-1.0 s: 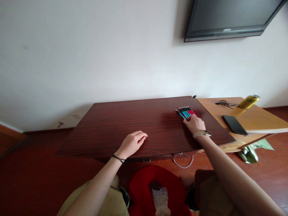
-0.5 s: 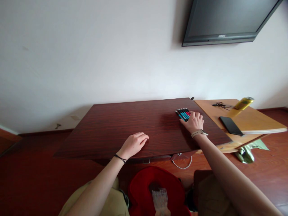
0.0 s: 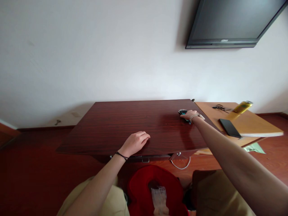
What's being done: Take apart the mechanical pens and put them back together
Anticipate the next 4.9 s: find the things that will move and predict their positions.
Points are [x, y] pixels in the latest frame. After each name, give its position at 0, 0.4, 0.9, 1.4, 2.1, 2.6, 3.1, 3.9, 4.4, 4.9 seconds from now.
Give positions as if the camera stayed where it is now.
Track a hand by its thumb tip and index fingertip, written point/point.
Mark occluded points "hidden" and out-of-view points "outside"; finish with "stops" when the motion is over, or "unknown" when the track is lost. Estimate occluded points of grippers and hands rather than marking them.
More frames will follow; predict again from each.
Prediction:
bunch of teal and red pens: [183, 113] [183, 110] [144, 125] [129, 127] [134, 121] [115, 114] [114, 116] [112, 119] stops
left hand: [148, 138]/[150, 140] [148, 137]/[150, 139] [150, 128]/[153, 126] [131, 116]/[131, 123] [140, 122]/[138, 123] [114, 120]/[110, 119] unknown
right hand: [180, 117]/[189, 114] [180, 116]/[181, 116] [146, 131]/[146, 125] [142, 133]/[143, 121] [158, 136]/[156, 130] [168, 132]/[166, 129] [168, 133]/[165, 129] [167, 134]/[165, 131] stops

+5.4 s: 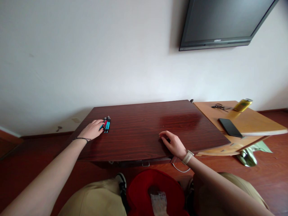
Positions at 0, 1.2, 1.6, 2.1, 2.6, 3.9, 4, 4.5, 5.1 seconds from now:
red pen barrel: hidden [140, 124] [152, 129] [151, 130] [153, 130] [150, 130] [150, 129] [151, 129] [156, 134]
left hand: [103, 129]/[106, 125] [135, 128]/[134, 129] [146, 132]/[145, 129] [145, 129]/[145, 133] [146, 130]/[146, 134] [143, 128]/[143, 138] [142, 128]/[143, 137] [144, 128]/[145, 137] [153, 133]/[153, 129]
right hand: [163, 138]/[160, 136] [163, 134]/[161, 130] [163, 129]/[162, 129] [164, 129]/[163, 129] [165, 128]/[164, 128] [164, 128]/[164, 129] [165, 128]/[164, 128] [160, 133]/[158, 132] [156, 128]/[155, 130]

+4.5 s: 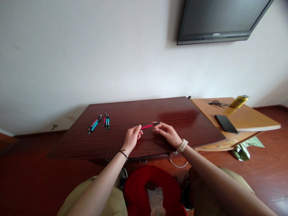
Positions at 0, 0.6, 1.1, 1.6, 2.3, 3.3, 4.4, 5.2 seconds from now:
red pen barrel: [147, 127] [153, 132] [153, 134] [153, 134] [153, 136] [153, 136] [155, 132] [156, 131]
small black pen cap: hidden [149, 126] [149, 128] [144, 128] [128, 127] hidden hidden [129, 128]
left hand: [141, 126]/[142, 135] [150, 130]/[150, 126] [149, 130]/[150, 129] [143, 129]/[145, 130] [128, 127]/[129, 127] [130, 126]/[132, 127] [130, 128]/[131, 126] [148, 132]/[150, 131]
right hand: [157, 130]/[155, 129] [153, 126]/[152, 127] [151, 128]/[151, 130] [151, 129]/[150, 130] [152, 129]/[150, 131] [152, 129]/[151, 131] [156, 126]/[152, 125] [154, 133]/[151, 131]

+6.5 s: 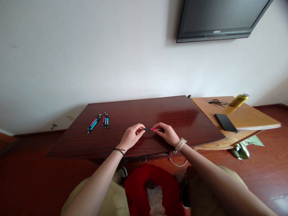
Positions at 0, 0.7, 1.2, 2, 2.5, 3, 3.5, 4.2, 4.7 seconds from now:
black pen grip with silver tip: [148, 129] [148, 129] [148, 129] [148, 129] [149, 129] [146, 129] [143, 129] [134, 130] [139, 130]
thin white pen refill: hidden hidden hidden hidden hidden hidden [148, 129] [142, 130] [147, 130]
left hand: [145, 131]/[145, 130] [145, 130]/[145, 131] [145, 131]/[145, 131] [145, 130]/[144, 131] [145, 130]/[145, 131] [143, 128]/[142, 133] [140, 129]/[139, 132] [131, 131]/[131, 133] [137, 131]/[136, 133]

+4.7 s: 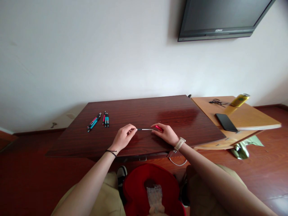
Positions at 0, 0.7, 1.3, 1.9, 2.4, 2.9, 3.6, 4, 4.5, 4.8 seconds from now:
red pen barrel: [159, 128] [163, 127] [167, 127] [168, 128] [172, 124] [172, 124] [171, 124] [163, 128] [158, 131] [158, 131]
black pen grip with silver tip: [139, 129] [140, 127] [140, 127] [144, 124] [148, 122] [153, 123] [153, 126] stops
thin white pen refill: [147, 129] [151, 128] [154, 128] [154, 127] [159, 121] [160, 121] [158, 122] [152, 130] [148, 132] [149, 132]
left hand: [137, 130]/[136, 132] [137, 128]/[137, 131] [139, 129]/[140, 127] [144, 124]/[144, 122] [148, 124]/[149, 122] [154, 124]/[153, 121] [149, 125]/[149, 122] [144, 131]/[145, 127] [140, 133]/[141, 134] [140, 132]/[141, 134]
right hand: [153, 131]/[152, 128] [159, 129]/[159, 131] [163, 129]/[163, 131] [163, 129]/[163, 130] [166, 125]/[166, 126] [167, 124]/[166, 126] [165, 125]/[165, 126] [160, 130]/[160, 131] [156, 132]/[155, 133] [156, 132]/[156, 134]

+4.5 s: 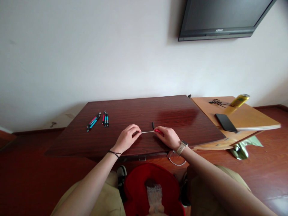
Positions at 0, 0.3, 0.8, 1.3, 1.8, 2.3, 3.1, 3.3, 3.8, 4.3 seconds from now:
red pen barrel: [158, 131] [158, 130] [167, 129] [169, 127] [171, 125] [171, 126] [175, 124] [172, 126] [167, 126] [170, 125]
thin white pen refill: [148, 132] [149, 132] [157, 129] [159, 124] [163, 122] [164, 122] [170, 120] [168, 122] [164, 121] [165, 120]
tiny metal pen spring: hidden hidden [133, 125] [138, 126] [147, 125] [148, 124] stops
left hand: [140, 133]/[141, 134] [140, 132]/[141, 134] [130, 126]/[131, 127] [136, 127]/[136, 128] [145, 125]/[145, 127] [147, 125]/[146, 126] [143, 129]/[144, 129] [141, 131]/[142, 130] [141, 131]/[142, 130] [145, 129]/[145, 129]
right hand: [155, 132]/[155, 133] [156, 132]/[156, 134] [164, 130]/[163, 132] [165, 127]/[165, 128] [168, 126]/[167, 127] [168, 126]/[167, 127] [171, 123]/[174, 127] [170, 125]/[172, 129] [164, 126]/[168, 129] [168, 118]/[168, 124]

